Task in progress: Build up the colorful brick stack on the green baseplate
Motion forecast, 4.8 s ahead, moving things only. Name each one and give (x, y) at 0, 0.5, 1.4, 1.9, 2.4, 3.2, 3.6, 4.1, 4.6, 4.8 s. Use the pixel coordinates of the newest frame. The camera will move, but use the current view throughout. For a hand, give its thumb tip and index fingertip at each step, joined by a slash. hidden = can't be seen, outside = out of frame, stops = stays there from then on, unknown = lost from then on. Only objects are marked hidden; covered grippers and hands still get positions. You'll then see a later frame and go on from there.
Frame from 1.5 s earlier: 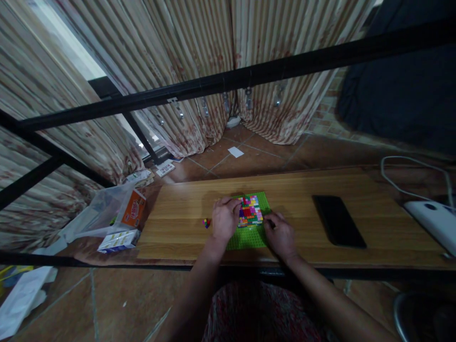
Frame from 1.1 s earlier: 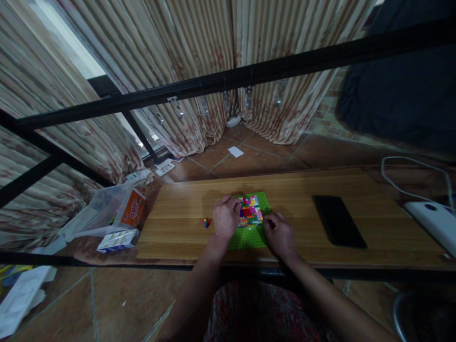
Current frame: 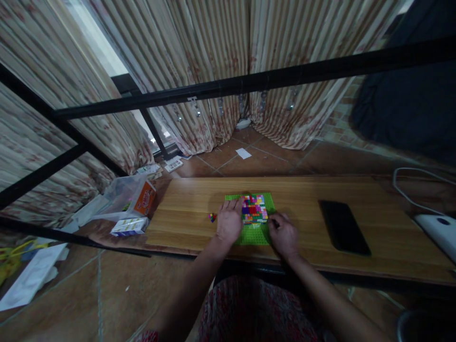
left hand: (237, 212)/(244, 200) (202, 223)/(206, 217) (226, 213)/(226, 213) (242, 203)/(246, 203) (242, 201)/(247, 204) (241, 200)/(243, 197) (242, 200)/(243, 198) (231, 200)/(232, 199) (210, 223)/(214, 218) (212, 225)/(215, 218)

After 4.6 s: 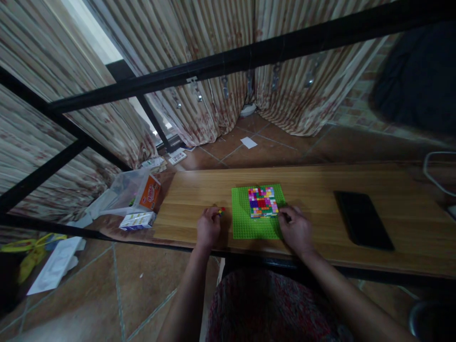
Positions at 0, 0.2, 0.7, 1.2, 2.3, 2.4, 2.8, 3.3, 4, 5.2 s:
small yellow brick: (220, 210) (220, 210) (220, 210) (220, 210) (220, 210) (220, 210) (220, 210) (220, 210) (220, 212) (263, 256)
small dark blue brick: (219, 214) (219, 215) (233, 205) (248, 194) hidden hidden hidden hidden hidden hidden
left hand: (217, 217)/(220, 211) (218, 218)/(221, 211) (223, 213)/(224, 210) (246, 196)/(249, 190) (251, 192)/(247, 187) (252, 192)/(249, 187) (253, 193)/(252, 189) (253, 192)/(253, 190) (218, 217)/(222, 211) (265, 259)/(265, 248)
right hand: (281, 214)/(277, 214) (281, 214)/(278, 214) (281, 214)/(277, 213) (282, 214)/(277, 213) (282, 213)/(277, 213) (282, 213)/(277, 213) (282, 214)/(277, 213) (281, 214)/(276, 213) (281, 215)/(277, 214) (266, 258)/(265, 258)

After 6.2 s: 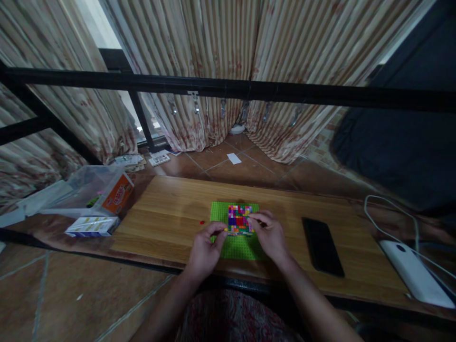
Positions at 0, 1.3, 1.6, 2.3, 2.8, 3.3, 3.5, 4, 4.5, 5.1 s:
small yellow brick: (226, 229) (232, 213) (231, 213) (236, 209) hidden hidden hidden hidden hidden hidden
small red brick: (202, 222) (202, 222) (202, 222) (202, 222) (202, 222) (202, 222) (202, 222) hidden hidden (241, 248)
left hand: (226, 232)/(229, 230) (231, 216)/(234, 215) (231, 216)/(234, 214) (234, 214)/(237, 212) (235, 213)/(237, 214) (235, 214)/(235, 211) (235, 214)/(234, 212) (218, 214)/(218, 207) (200, 225)/(204, 226) (242, 253)/(243, 250)
right hand: (250, 219)/(246, 218) (241, 214)/(237, 213) (242, 213)/(238, 214) (241, 213)/(241, 212) (240, 213)/(241, 214) (242, 210)/(241, 207) (242, 211)/(241, 207) (249, 210)/(248, 203) (262, 239)/(261, 234) (244, 254)/(241, 248)

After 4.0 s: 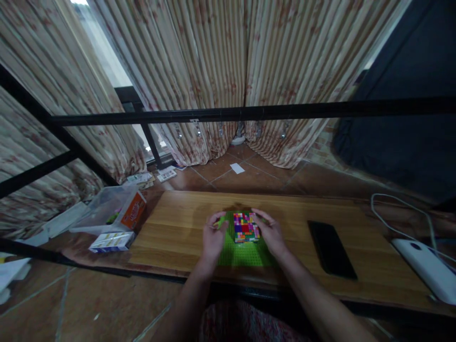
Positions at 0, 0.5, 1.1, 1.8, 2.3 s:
small red brick: hidden hidden (249, 254) (250, 218) (247, 218)
left hand: (225, 222)/(225, 216) (209, 234)/(213, 235) (250, 257)/(250, 255) (233, 222)/(231, 214) (242, 216)/(244, 211)
right hand: (254, 216)/(253, 210) (269, 243)/(268, 240) (252, 258)/(249, 253) (251, 221)/(251, 220) (250, 219)/(250, 219)

